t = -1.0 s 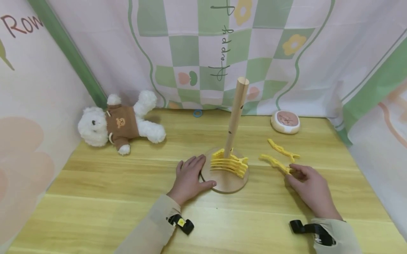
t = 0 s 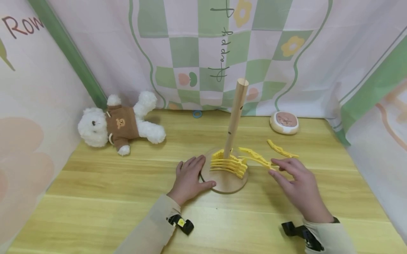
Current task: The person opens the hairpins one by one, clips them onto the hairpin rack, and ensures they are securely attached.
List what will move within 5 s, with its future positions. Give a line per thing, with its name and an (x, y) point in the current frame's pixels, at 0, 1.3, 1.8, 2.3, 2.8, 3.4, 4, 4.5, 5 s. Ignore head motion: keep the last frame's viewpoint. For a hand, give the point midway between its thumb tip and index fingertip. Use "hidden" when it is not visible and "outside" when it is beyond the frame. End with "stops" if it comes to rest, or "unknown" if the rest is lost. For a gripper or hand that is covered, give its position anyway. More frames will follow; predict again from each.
yellow plastic hairpin: (256, 157) (239, 155) (234, 155) (232, 156) stops
right hand: (279, 168) (259, 163) (257, 161) (253, 160) (252, 159) (280, 149) (298, 153) (297, 153) (292, 154)

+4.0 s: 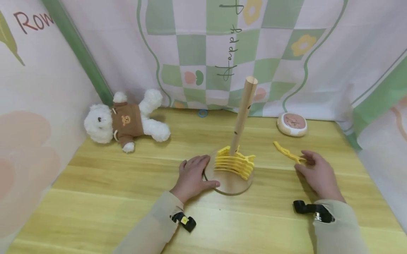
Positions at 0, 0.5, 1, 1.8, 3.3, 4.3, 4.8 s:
yellow plastic hairpin: (289, 154) (290, 148) (285, 149) (276, 145) (246, 153) (237, 151) (236, 152)
right hand: (306, 156) (304, 156) (300, 157) (297, 151) (269, 161) (261, 157) (260, 158)

